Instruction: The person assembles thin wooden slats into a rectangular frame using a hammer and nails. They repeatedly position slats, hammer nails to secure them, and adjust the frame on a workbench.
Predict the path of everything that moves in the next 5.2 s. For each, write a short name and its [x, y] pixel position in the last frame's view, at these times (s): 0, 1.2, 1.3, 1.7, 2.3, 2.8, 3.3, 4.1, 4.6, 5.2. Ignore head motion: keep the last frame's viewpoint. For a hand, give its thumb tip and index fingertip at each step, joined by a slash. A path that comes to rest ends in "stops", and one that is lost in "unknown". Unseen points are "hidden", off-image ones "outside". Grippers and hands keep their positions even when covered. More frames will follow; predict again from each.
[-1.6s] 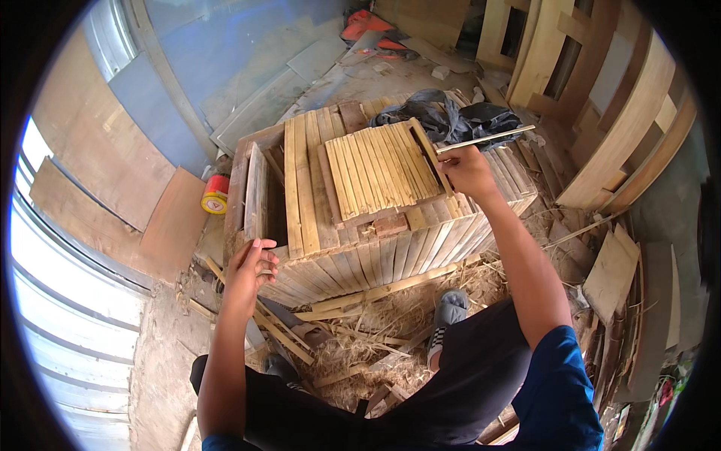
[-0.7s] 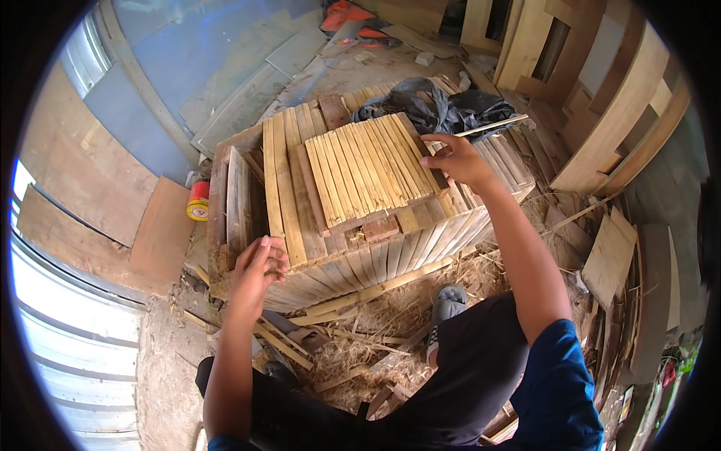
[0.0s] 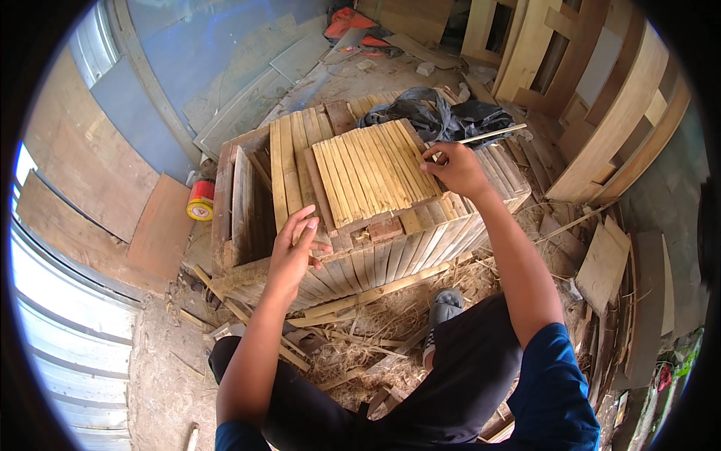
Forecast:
slatted wooden panel: [373, 175] [372, 175] [373, 174] [334, 170] [291, 129] [276, 234] [283, 233] [283, 234] [277, 235] [277, 235]
short thin wooden slat: [419, 158] [420, 157] [420, 156] [392, 157] [390, 108] [322, 215] [329, 212] [319, 219] stops
left hand: [312, 218]/[312, 208] [321, 215]/[315, 202] [319, 213]/[310, 201] [265, 219]/[267, 204] [204, 222]/[197, 185] [219, 268]/[213, 260] [239, 272]/[228, 260] [236, 265]/[215, 241] [225, 260]/[214, 237] [246, 251]/[239, 225]
right hand: [423, 166]/[427, 157] [420, 165]/[429, 153] [418, 163]/[428, 152] [389, 165]/[403, 156] [378, 139]/[382, 115] [317, 222]/[332, 224] [322, 221]/[346, 205] [342, 186]/[350, 170] [483, 126]/[475, 117] [464, 137]/[464, 131]

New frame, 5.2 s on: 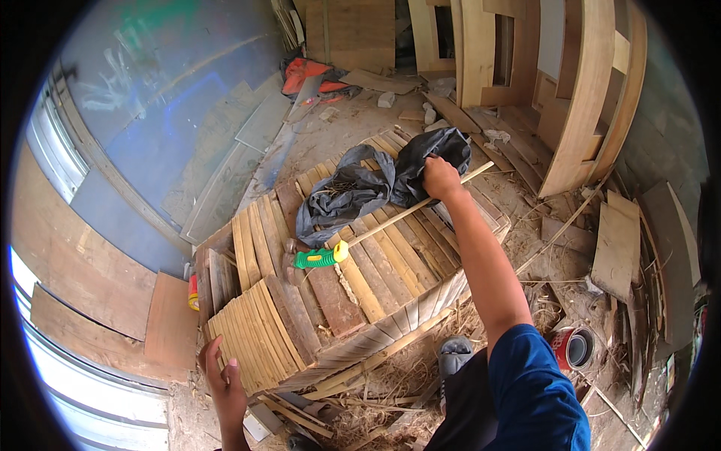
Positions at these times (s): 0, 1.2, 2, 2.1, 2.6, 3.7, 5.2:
small metal nail: hidden hidden hidden hidden [427, 171] [414, 111] [269, 272]
left hand: [231, 360]/[219, 338] [226, 372]/[215, 349] [225, 377]/[214, 356] [221, 378]/[211, 358] [208, 399]/[194, 376] [268, 303]/[253, 276] [300, 320]/[275, 289]
right hand: [428, 176]/[426, 169] [438, 169]/[429, 160] [426, 171]/[429, 160] [426, 163]/[427, 159] [427, 169]/[430, 167] [416, 106]/[412, 88] [271, 267]/[269, 264]

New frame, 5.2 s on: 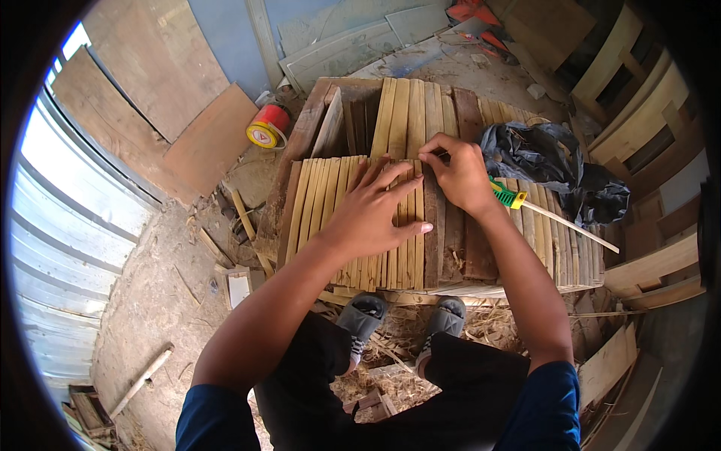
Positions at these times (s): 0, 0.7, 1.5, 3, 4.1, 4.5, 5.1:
claw hammer with green and yellow handle: [498, 192] [498, 192] [498, 192] [498, 192] [461, 162] stops
left hand: [425, 229]/[416, 179] [421, 221]/[415, 182] [403, 147]/[410, 143] [413, 161]/[407, 156] [420, 162]/[408, 159] stops
right hand: [426, 155]/[426, 150] [425, 161]/[425, 155] [422, 160]/[422, 156] [425, 166]/[417, 158] [474, 162]/[460, 140] stops

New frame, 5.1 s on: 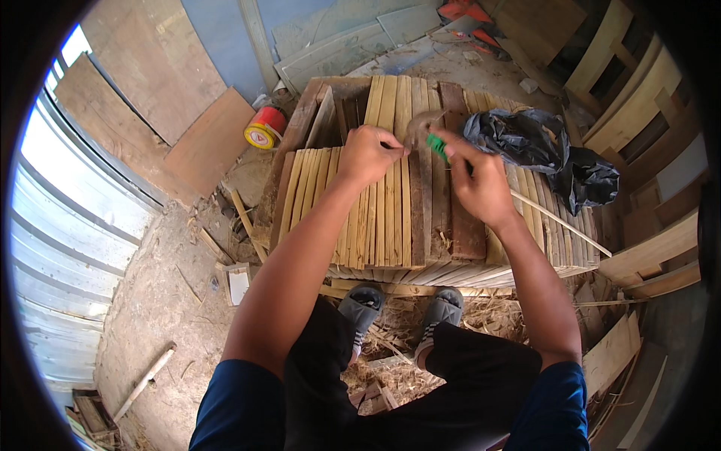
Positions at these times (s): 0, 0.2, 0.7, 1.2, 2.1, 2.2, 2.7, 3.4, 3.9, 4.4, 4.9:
claw hammer with green and yellow handle: [437, 143] [449, 130] [437, 137] [457, 130] [457, 142] [458, 142] [456, 142] [449, 140] [447, 142] [471, 172] [471, 172]
left hand: [407, 151]/[398, 150] [408, 151]/[398, 150] [408, 151]/[398, 150] [405, 150]/[397, 149] [419, 179]/[397, 148] [419, 178]/[397, 149] [417, 181]/[400, 149] [408, 181]/[397, 148] stops
right hand: [455, 147]/[441, 124] [463, 142]/[449, 116] [456, 145]/[442, 121] [467, 141]/[457, 119] [469, 151]/[459, 131] [469, 150]/[459, 130] [468, 150]/[458, 130] [450, 151]/[448, 123] [451, 152]/[446, 128] [409, 142]/[406, 131] [408, 143]/[407, 141]

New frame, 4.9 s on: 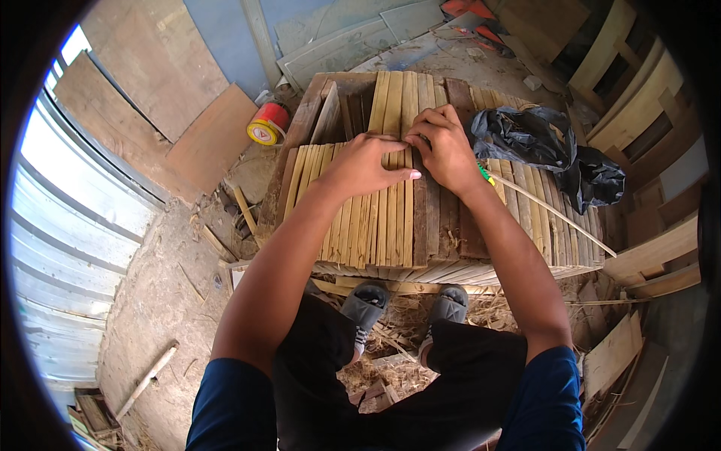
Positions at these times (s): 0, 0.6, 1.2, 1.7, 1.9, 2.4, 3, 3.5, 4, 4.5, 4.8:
claw hammer with green and yellow handle: [480, 169] [480, 169] [443, 137] [454, 136] [455, 132] [456, 134] [449, 137] [451, 137] [473, 153] stops
left hand: [415, 179]/[402, 147] [414, 179]/[399, 149] [415, 178]/[402, 145] [410, 166]/[400, 144] [401, 148]/[399, 139] [396, 146]/[391, 141] [395, 147]/[390, 142] [396, 146]/[391, 140] [397, 148]/[394, 144] [397, 145]/[397, 141] [390, 124]/[389, 127]
right hand: [415, 139]/[414, 137] [412, 148]/[409, 142] [439, 134]/[430, 104] [459, 158]/[447, 111] [458, 157]/[446, 112] [455, 158]/[440, 117] [445, 152]/[460, 106] [447, 151]/[458, 106] [438, 140]/[437, 124] [410, 178]/[408, 171] [409, 180]/[408, 173]

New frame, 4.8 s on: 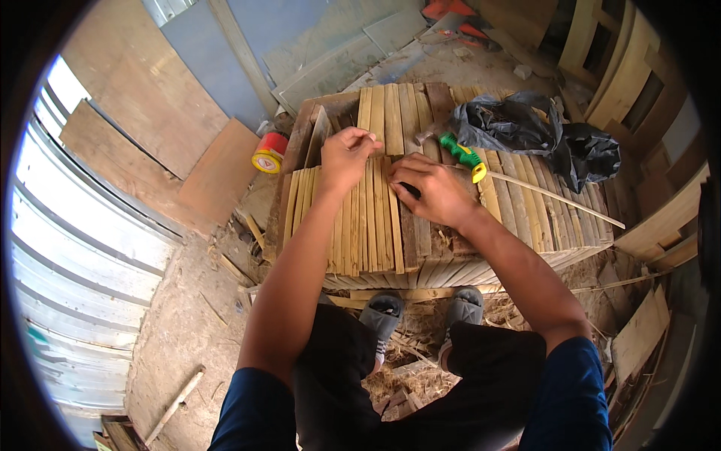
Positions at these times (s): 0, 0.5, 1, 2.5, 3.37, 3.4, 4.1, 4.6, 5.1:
small black plastic bag: [588, 156] [588, 156] [568, 152] [550, 181] [542, 196] [543, 197] [545, 189] stops
left hand: [374, 138]/[374, 141] [371, 151]/[369, 152] [363, 151]/[361, 155] [503, 212]/[500, 209] [496, 211]/[515, 202] [496, 213]/[513, 203] [502, 223]/[525, 203] stops
right hand: [397, 188]/[396, 181] [561, 119]/[561, 117] [572, 156]/[565, 146] [553, 188]/[546, 171] [548, 214]/[546, 189] [548, 215]/[545, 188] [543, 204]/[540, 199] [549, 200]/[547, 195] [555, 199]/[552, 191]

